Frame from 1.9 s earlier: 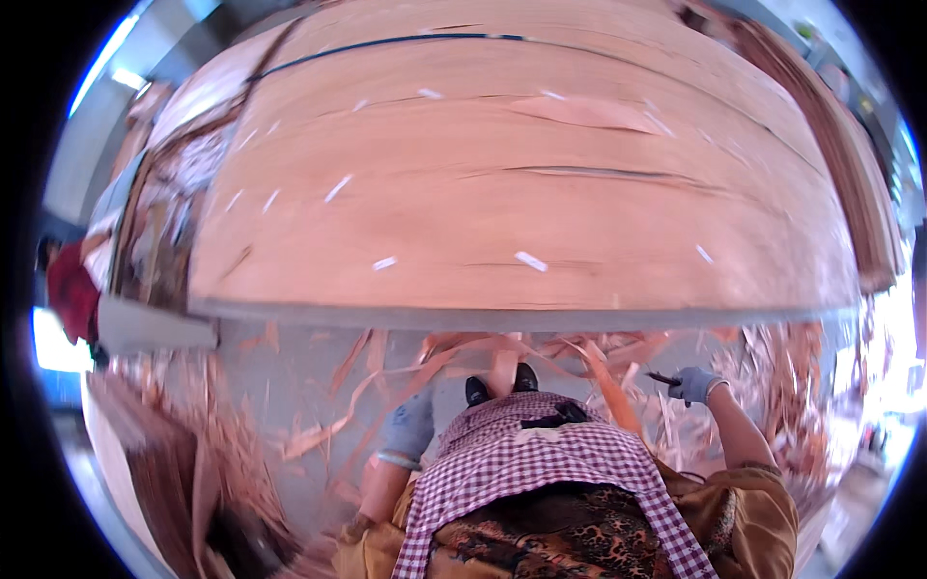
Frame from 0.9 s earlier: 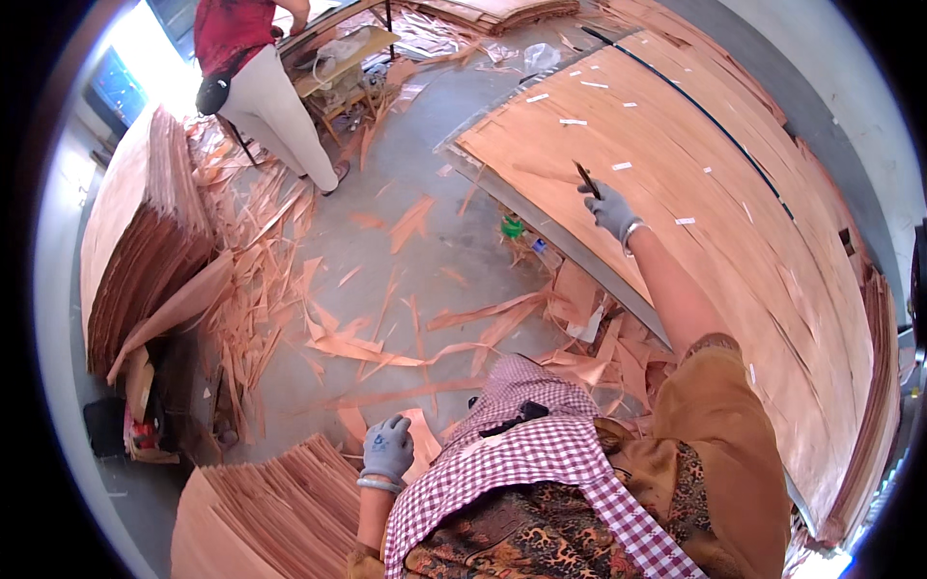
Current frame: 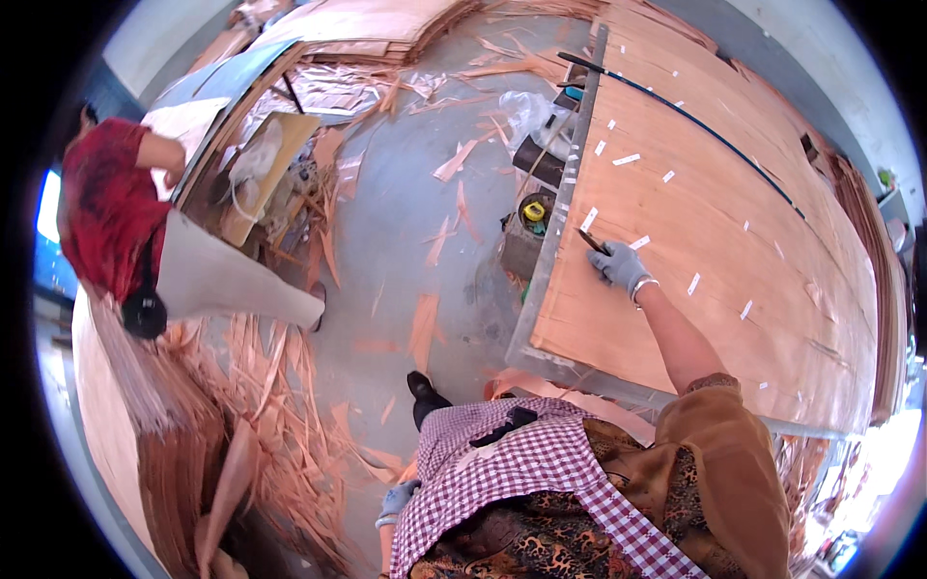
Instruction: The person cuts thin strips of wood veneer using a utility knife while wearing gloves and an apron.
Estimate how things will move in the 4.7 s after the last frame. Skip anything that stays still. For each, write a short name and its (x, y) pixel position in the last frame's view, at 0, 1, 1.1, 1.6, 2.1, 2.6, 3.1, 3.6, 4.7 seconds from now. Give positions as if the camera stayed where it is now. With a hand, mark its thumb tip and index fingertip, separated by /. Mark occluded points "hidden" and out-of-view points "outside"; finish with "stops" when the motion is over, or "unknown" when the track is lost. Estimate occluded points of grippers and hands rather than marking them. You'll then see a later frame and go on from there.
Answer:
black utility knife: (595, 243) (616, 283) (608, 284) (589, 242) (587, 165) (583, 110) (589, 111) (628, 34) (571, 109)
long white tape strip: hidden hidden hidden hidden hidden hidden hidden (581, 43) (580, 128)
left hand: (418, 484)/(416, 476) (403, 209)/(407, 209) (413, 195)/(420, 195) (488, 143)/(493, 134) (542, 79)/(551, 84) (530, 115)/(536, 117) (548, 31)/(546, 33) (557, 42)/(568, 51) (521, 82)/(523, 85)
right hand: (589, 252)/(598, 264) (599, 285)/(617, 297) (589, 285)/(608, 299) (573, 235)/(578, 241) (548, 97)/(557, 97) (567, 109)/(570, 111) (579, 111)/(583, 110) (602, 40)/(610, 46) (563, 108)/(563, 110)

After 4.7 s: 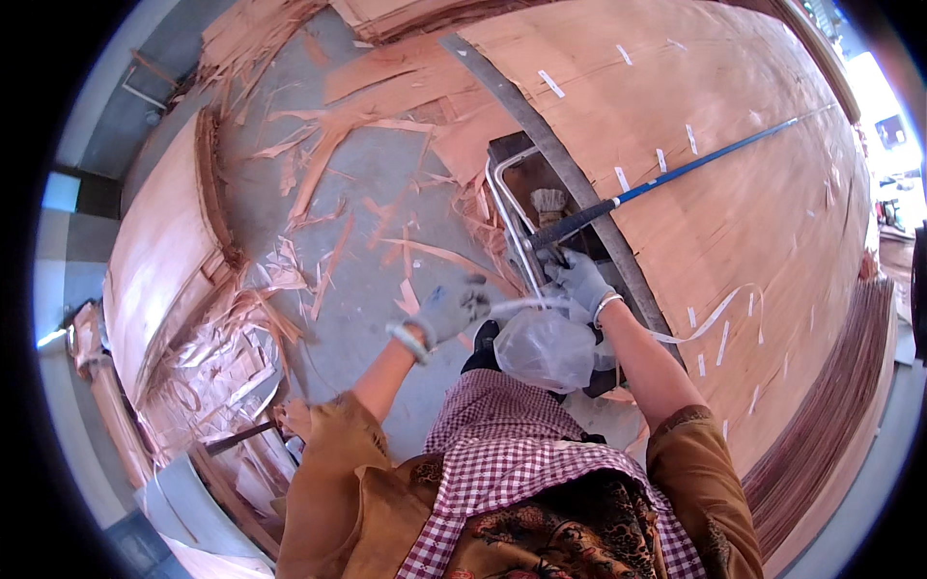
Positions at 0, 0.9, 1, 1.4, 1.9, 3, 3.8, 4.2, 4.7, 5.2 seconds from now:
black utility knife: (556, 256) (550, 285) (550, 289) (546, 305) (677, 528) (739, 527) (824, 418) (855, 360) (867, 255) (837, 190)
long white tape strip: (637, 327) (566, 235) (511, 198) (407, 326) hidden (758, 473) (818, 423) (850, 355) (868, 279) (843, 232)
left hand: (485, 308)/(484, 301) (388, 202)/(391, 197) (353, 226)/(354, 219) (421, 344)/(419, 335) (653, 538)/(657, 532) (787, 409)/(783, 417) (818, 421)/(816, 418) (847, 353)/(844, 352) (851, 289)/(848, 287) (812, 225)/(811, 211)
right hand: (551, 270)/(546, 264) (549, 261)/(547, 258) (542, 254)/(542, 251) (558, 322)/(556, 301) (667, 540)/(670, 521) (733, 533)/(733, 531) (819, 432)/(818, 419) (852, 365)/(854, 355) (866, 262)/(864, 260) (837, 202)/(833, 200)

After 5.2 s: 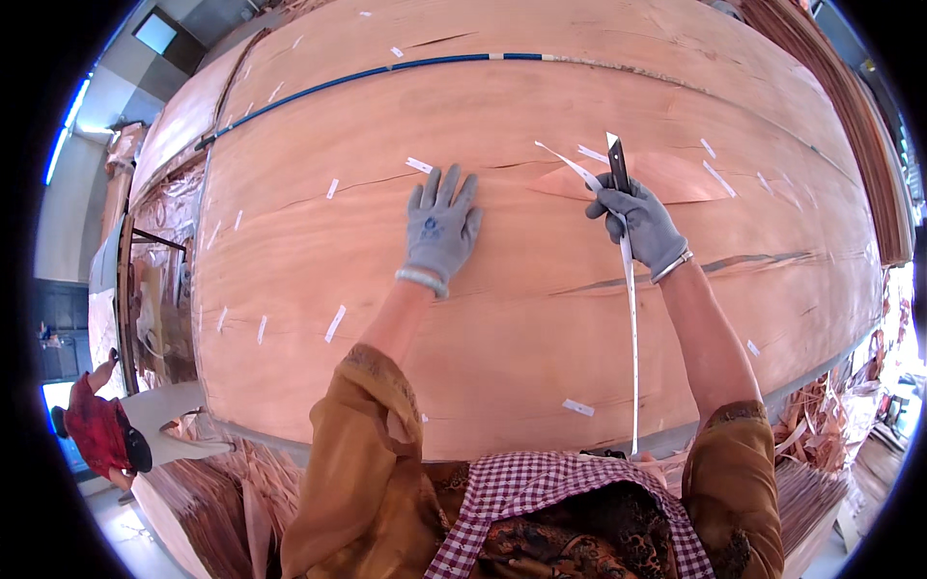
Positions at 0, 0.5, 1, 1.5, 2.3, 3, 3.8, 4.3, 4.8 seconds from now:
black utility knife: (618, 166) (589, 150) (557, 166) (554, 169) (557, 194) (614, 191) (688, 197) (677, 232) (737, 403)
long white tape strip: (630, 282) (605, 263) (592, 267) (588, 270) (600, 300) (637, 318) (681, 315) (679, 368) (690, 459)
left hand: (475, 210)/(474, 181) (488, 188)/(492, 168) (494, 187)/(501, 174) (503, 192)/(513, 169) (530, 220)/(538, 192) (591, 228)/(603, 201) (667, 227)/(678, 206) (653, 225)/(669, 204) (687, 355)/(698, 340)
right hand: (605, 192)/(598, 188) (575, 175)/(569, 173) (555, 193)/(551, 191) (556, 200)/(554, 191) (563, 215)/(567, 218) (609, 213)/(617, 217) (678, 217)/(680, 219) (676, 254)/(673, 262) (723, 414)/(719, 404)

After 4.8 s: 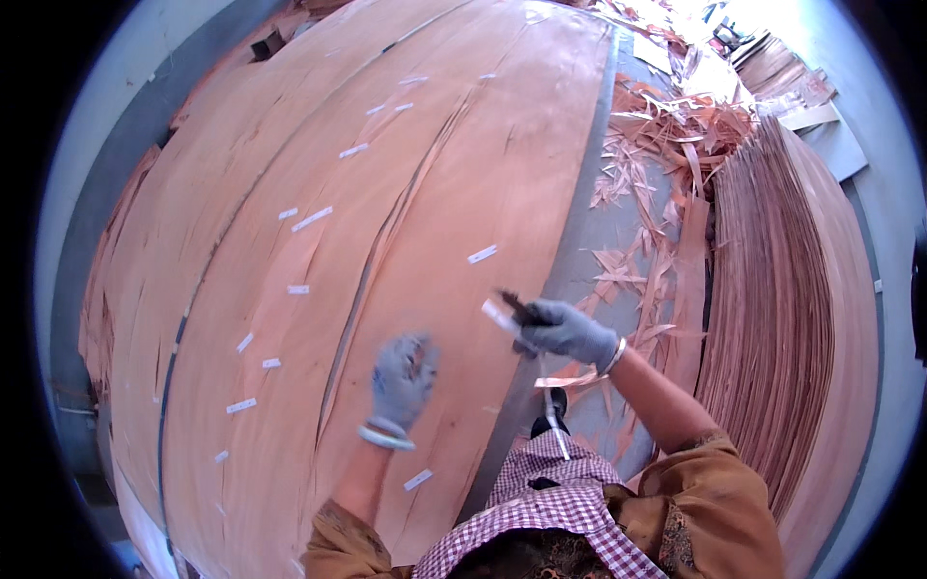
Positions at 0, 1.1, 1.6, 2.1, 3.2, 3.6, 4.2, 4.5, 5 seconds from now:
black utility knife: (520, 308) (647, 493) (621, 483) hidden (684, 482) (701, 513) (782, 410) (838, 363) hidden
long white tape strip: (547, 394) (531, 336) (451, 216) hidden (638, 420) (656, 409) (682, 391) (595, 450) hidden
long wide veneer offcut: (691, 282) (691, 282) (691, 282) (657, 416) (714, 419) (712, 438) (775, 378) (824, 333) (735, 143)
left hand: (425, 355)/(419, 334) (481, 228)/(476, 213) (433, 170)/(421, 161) unknown
right hand: (517, 336)/(509, 331) (636, 499)/(634, 502) (617, 490)/(617, 491) (634, 467)/(635, 468) (681, 489)/(685, 483) (689, 511)/(692, 504) (773, 419)/(769, 408) (831, 362)/(827, 359) (845, 100)/(825, 66)

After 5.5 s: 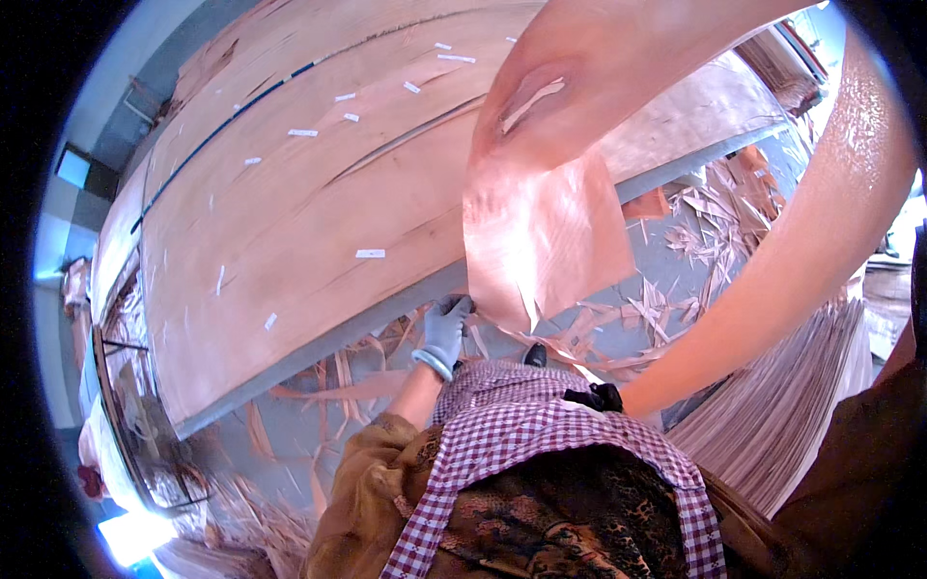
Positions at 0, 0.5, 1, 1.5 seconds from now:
black utility knife: hidden hidden (637, 8) (491, 157)
long wide veneer offcut: (637, 51) (575, 92) (521, 114) (448, 125)
left hand: (470, 303)/(468, 291) (491, 313)/(499, 305) (410, 266)/(420, 260) (284, 429)/(288, 429)
right hand: outside outside (633, 45)/(607, 34) (487, 180)/(475, 176)

